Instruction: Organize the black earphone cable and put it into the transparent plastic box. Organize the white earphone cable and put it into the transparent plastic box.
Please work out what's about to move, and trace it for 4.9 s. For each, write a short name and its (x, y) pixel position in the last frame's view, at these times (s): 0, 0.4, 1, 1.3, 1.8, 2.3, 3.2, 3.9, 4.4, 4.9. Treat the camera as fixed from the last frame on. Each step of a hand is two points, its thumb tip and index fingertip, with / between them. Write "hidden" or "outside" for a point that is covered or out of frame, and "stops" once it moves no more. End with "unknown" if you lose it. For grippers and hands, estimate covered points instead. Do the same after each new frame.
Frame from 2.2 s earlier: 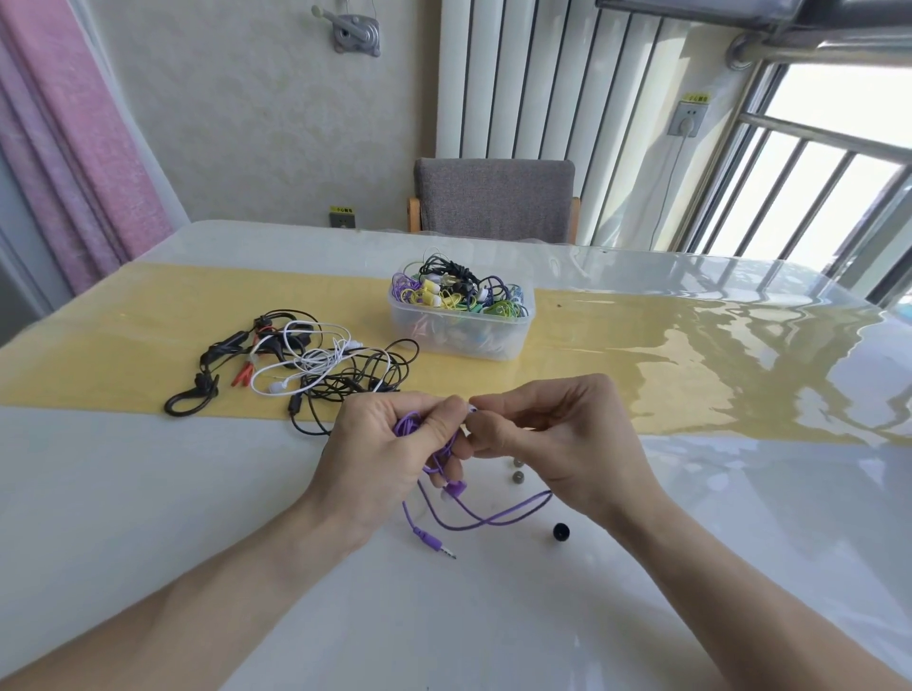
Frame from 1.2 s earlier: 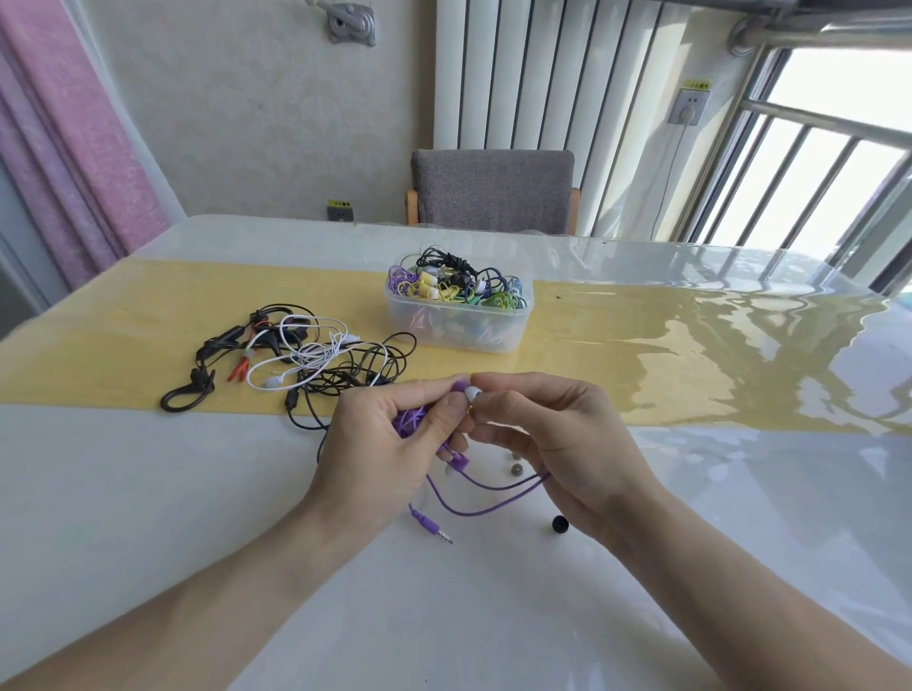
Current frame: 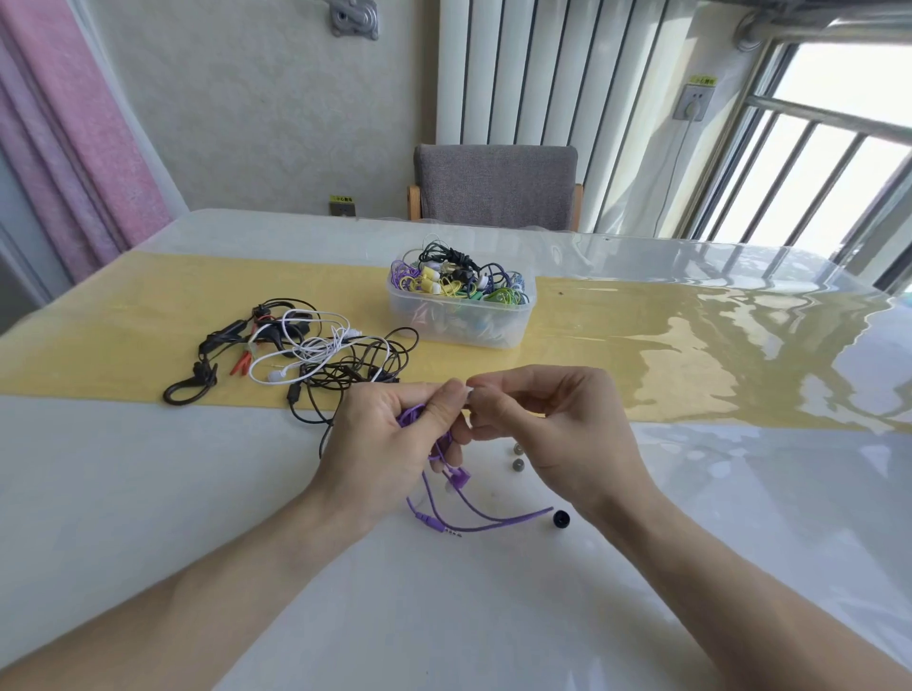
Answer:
purple earphones: (435, 445) (431, 447) (435, 446) (437, 440) (430, 429) (425, 415) (429, 284) (454, 252) stops
white silicone ear tip: (472, 393) (472, 398) (468, 390) (468, 386) (475, 381) (459, 358) hidden hidden hidden hidden
left hand: (461, 380)/(472, 430) (461, 385)/(473, 429) (457, 378)/(468, 430) (451, 375)/(477, 409) (455, 379)/(474, 379) (437, 361)/(459, 354) (453, 236)/(465, 271) (455, 275)/(459, 239) (400, 232)/(426, 224) (335, 368)/(370, 334)
right hand: (477, 391)/(471, 394) (482, 381)/(472, 401) (463, 399)/(464, 389) (470, 400)/(462, 381) (479, 385)/(472, 381) (507, 337)/(491, 328) (447, 270)/(436, 259) (473, 246)/(474, 257) (531, 234)/(495, 240) (515, 237)/(461, 224)

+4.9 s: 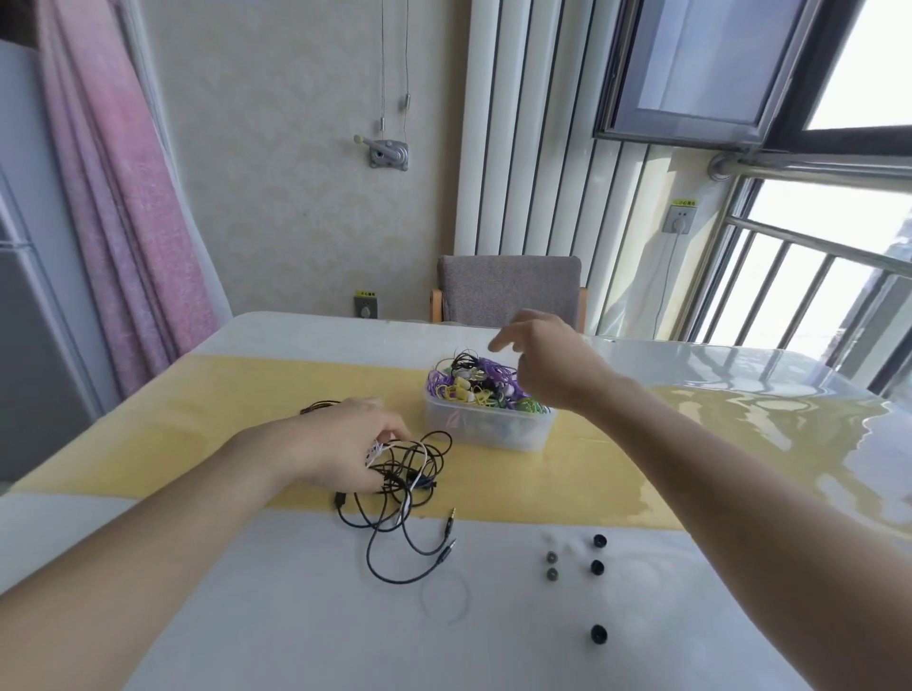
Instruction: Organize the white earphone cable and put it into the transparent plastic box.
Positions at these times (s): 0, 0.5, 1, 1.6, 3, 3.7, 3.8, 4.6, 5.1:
white earphones: (382, 456) (382, 456) (382, 456) (387, 445) (434, 465) (380, 410) (361, 422) (327, 457) (333, 470)
black ear-hook earphones: (266, 466) (266, 466) (266, 466) (241, 466) (475, 332) (454, 409) (433, 431) (423, 414) (417, 439)
left hand: (381, 473)/(410, 439) (334, 398)/(352, 383) (309, 438)/(298, 433) (295, 411)/(283, 430) (436, 466)/(452, 432) (389, 390)/(378, 385) (383, 392)/(383, 389) (383, 426)/(380, 427) (366, 409)/(354, 452)
right hand: (540, 357)/(492, 344) (388, 467)/(401, 445) (376, 456)/(365, 450) (412, 423)/(447, 441) (470, 324)/(467, 345) (453, 424)/(452, 423) (425, 457)/(431, 451) (434, 385)/(426, 394) (405, 413)/(402, 432)

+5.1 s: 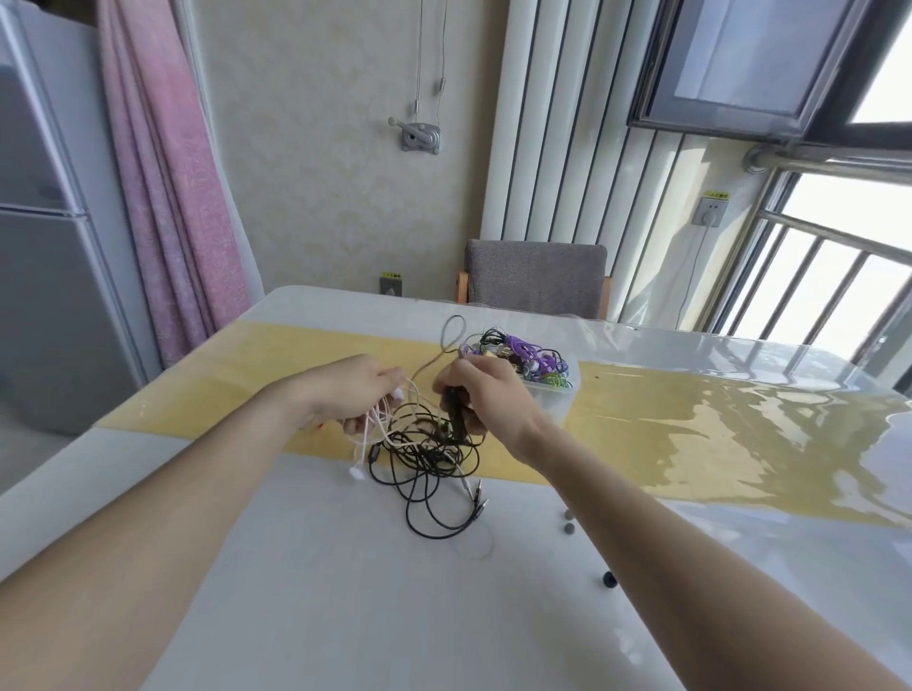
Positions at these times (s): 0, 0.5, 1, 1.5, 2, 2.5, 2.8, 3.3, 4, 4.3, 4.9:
white earphones: (380, 419) (363, 410) (369, 406) (348, 366) (388, 268) (511, 440) (508, 479) (517, 489) (516, 503) (496, 530) (489, 537)
black ear-hook earphones: (453, 399) (469, 386) (452, 388) (482, 353) (451, 405) (451, 418) (450, 426) stops
left hand: (404, 372)/(392, 410) (391, 370)/(381, 400) (404, 370)/(395, 391) (372, 312)/(366, 337) (389, 200)/(411, 228) (535, 404)/(538, 417) (529, 467)/(535, 460) (529, 456)/(525, 461) (521, 410)/(506, 492) (532, 471)/(526, 457) (535, 482)/(532, 479)
right hand: (442, 375)/(439, 392) (451, 377)/(459, 388) (438, 408)/(442, 413) (495, 341)/(496, 353) (444, 384)/(439, 357) (543, 444)/(530, 447) (562, 448)/(554, 446) (536, 477)/(541, 483) (531, 480)/(544, 485) (539, 472)/(544, 473) (590, 472)/(582, 475)

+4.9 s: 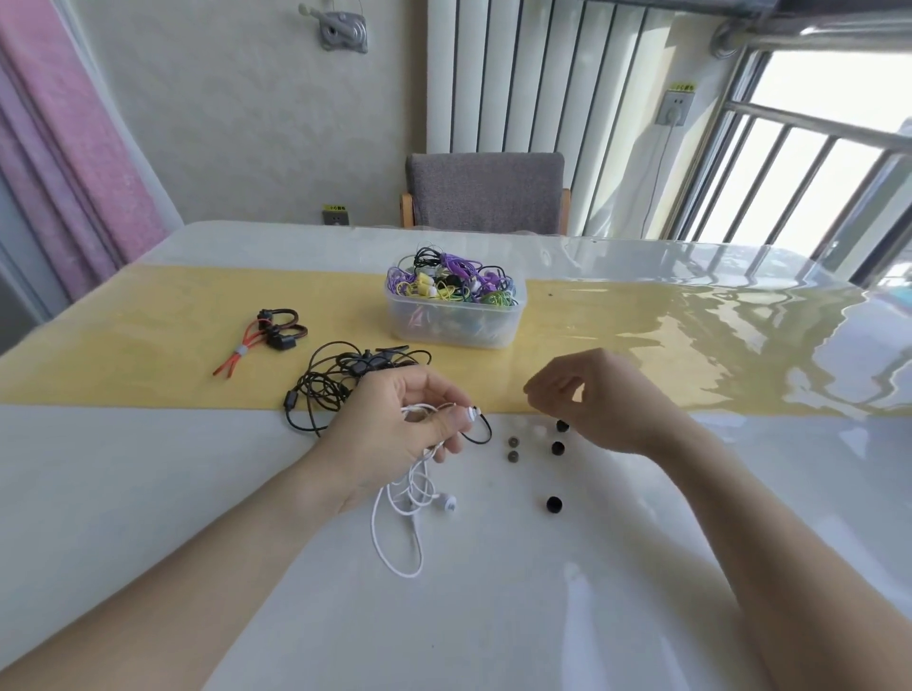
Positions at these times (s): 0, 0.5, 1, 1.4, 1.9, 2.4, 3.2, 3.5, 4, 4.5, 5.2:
white earphones: (419, 477) (422, 477) (423, 471) (423, 471) (420, 474) (429, 473) (436, 478) (436, 476) (437, 478) (435, 497) (432, 473)
white silicone ear tip: hidden (505, 388) (478, 389) (479, 396) (480, 413) (484, 428) (483, 411) (481, 409) (486, 407) (484, 434) (474, 411)
left hand: (469, 413)/(466, 409) (468, 408)/(466, 403) (467, 393)/(466, 389) (467, 397)/(466, 391) (465, 405)/(468, 404) (472, 419)/(471, 423) (473, 411)/(466, 407) (475, 407)/(469, 405) (479, 409)/(472, 409) (480, 439)/(481, 435) (462, 405)/(468, 404)
right hand: (535, 395)/(528, 399) (508, 390)/(512, 393) (486, 406)/(485, 390) (495, 395)/(485, 390) (491, 419)/(479, 416) (494, 438)/(487, 428) (495, 415)/(487, 399) (493, 412)/(490, 408) (495, 418)/(489, 399) (499, 433)/(492, 428) (486, 422)/(474, 417)

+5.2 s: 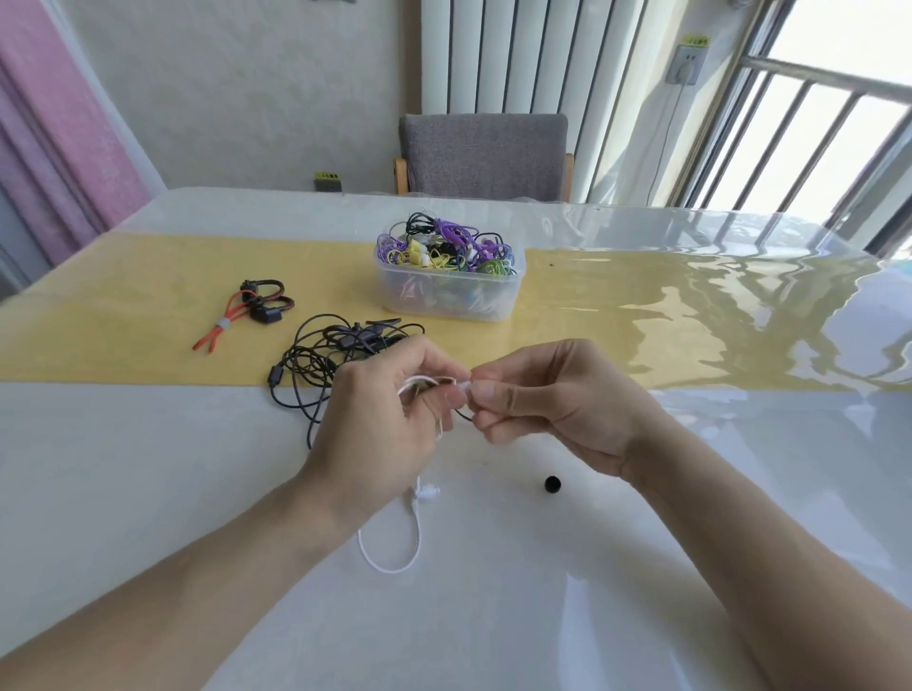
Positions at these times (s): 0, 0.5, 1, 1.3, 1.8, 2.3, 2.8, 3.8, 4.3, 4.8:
white earphones: (423, 453) (406, 432) (399, 428) (428, 440) (426, 440) (425, 433) (426, 433) (425, 460) stops
white silicone ear tip: (467, 388) (433, 344) (439, 365) (443, 379) (437, 383) (435, 375) (434, 372) (433, 408) (434, 394) (431, 403)
white silicone ear tip: hidden hidden hidden hidden hidden (485, 365) (478, 375) (471, 403) (481, 400) (474, 409)
left hand: (455, 381)/(461, 380) (434, 346)/(443, 352) (412, 356)/(430, 339) (480, 391)/(479, 380) (474, 396)/(466, 382) (472, 380)/(468, 369) (475, 376)/(466, 370) (469, 418)/(457, 409) (475, 404)/(464, 396) (468, 414)/(460, 407)
right hand: (480, 399)/(468, 394) (446, 469)/(438, 438) (464, 408)/(468, 419) (480, 377)/(481, 410) (518, 403)/(513, 396) (488, 371)/(496, 369) (486, 386)/(483, 374) (481, 414)/(475, 409) (491, 406)/(477, 401) (479, 414)/(476, 409)

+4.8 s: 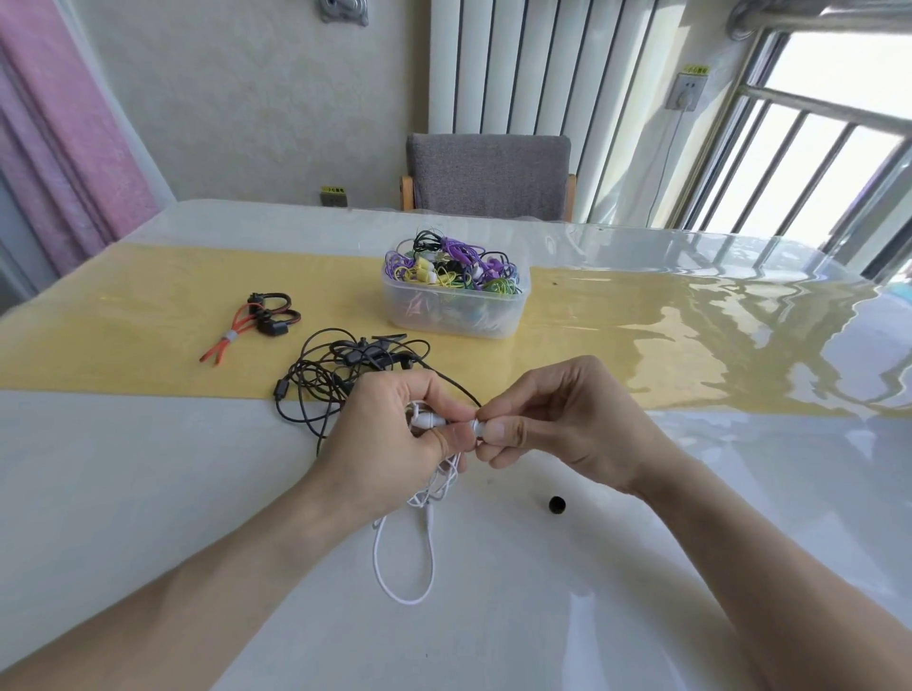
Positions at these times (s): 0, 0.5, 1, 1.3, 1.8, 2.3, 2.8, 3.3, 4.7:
white earphones: (433, 473) (425, 464) (435, 458) (435, 451) (436, 451) (388, 408) (420, 306) (472, 223) (460, 261)
white silicone ear tip: (437, 420) (423, 409) (430, 407) (434, 406) (436, 404) hidden hidden hidden hidden
white silicone ear tip: (480, 427) (478, 419) (476, 411) (474, 407) (476, 399) (386, 331) (428, 253) hidden hidden
left hand: (474, 431)/(467, 425) (462, 413)/(456, 405) (436, 421)/(464, 416) (462, 409)/(466, 404) (475, 399)/(478, 373) (395, 337)/(408, 337) (434, 252)/(444, 261) (459, 203)/(467, 211) (450, 281)/(411, 268)
right hand: (486, 433)/(483, 427) (484, 408)/(467, 403) (473, 424)/(468, 427) (477, 417)/(474, 414) (480, 408)/(477, 392) (371, 553)/(437, 428) (463, 326)/(467, 313) (495, 220)/(496, 205) (458, 267)/(456, 248)

